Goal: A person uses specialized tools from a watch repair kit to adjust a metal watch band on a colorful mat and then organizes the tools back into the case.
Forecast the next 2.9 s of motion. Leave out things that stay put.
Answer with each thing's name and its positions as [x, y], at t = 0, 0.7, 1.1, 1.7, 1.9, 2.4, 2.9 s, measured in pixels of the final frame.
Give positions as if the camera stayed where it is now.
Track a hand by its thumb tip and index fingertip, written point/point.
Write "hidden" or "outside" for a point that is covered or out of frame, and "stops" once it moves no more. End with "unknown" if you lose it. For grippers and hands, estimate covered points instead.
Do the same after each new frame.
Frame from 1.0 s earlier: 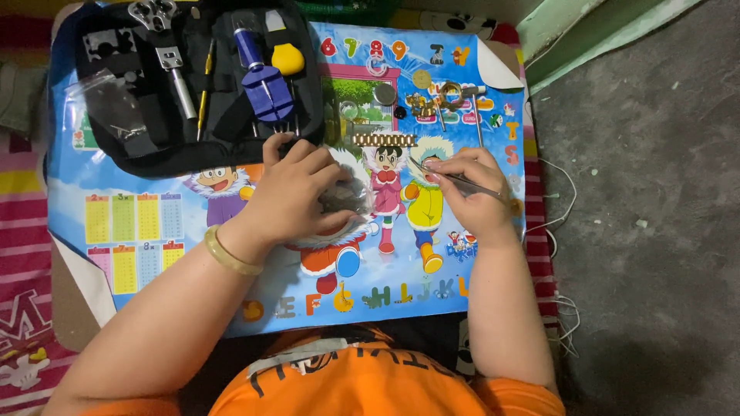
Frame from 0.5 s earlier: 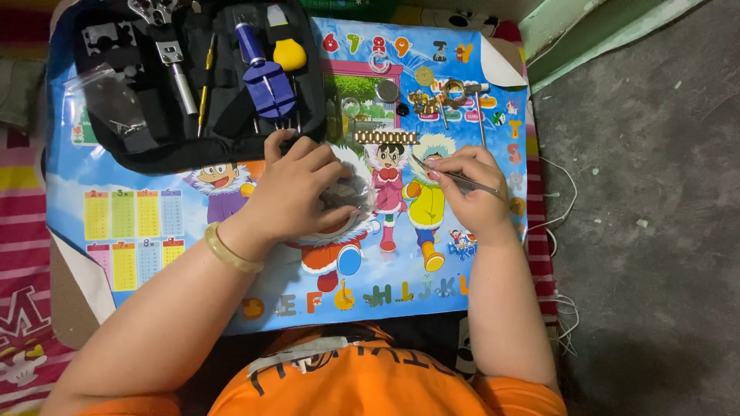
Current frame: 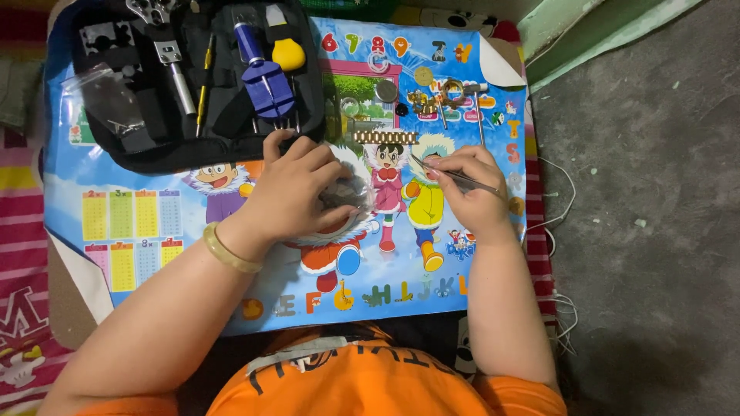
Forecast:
metal tweezers: [460, 177] [460, 177] [460, 176] [460, 176] [461, 177] [502, 183] [468, 228]
left hand: [352, 207]/[342, 180] [352, 206]/[340, 181] [353, 206]/[341, 181] [352, 208]/[342, 181] [352, 207]/[342, 180] [355, 212]/[346, 184] [340, 226]/[344, 191]
right hand: [433, 172]/[434, 168] [434, 171]/[435, 167] [433, 170]/[435, 167] [436, 170]/[436, 167] [439, 169]/[439, 167] [468, 159]/[468, 162] [487, 227]/[472, 216]

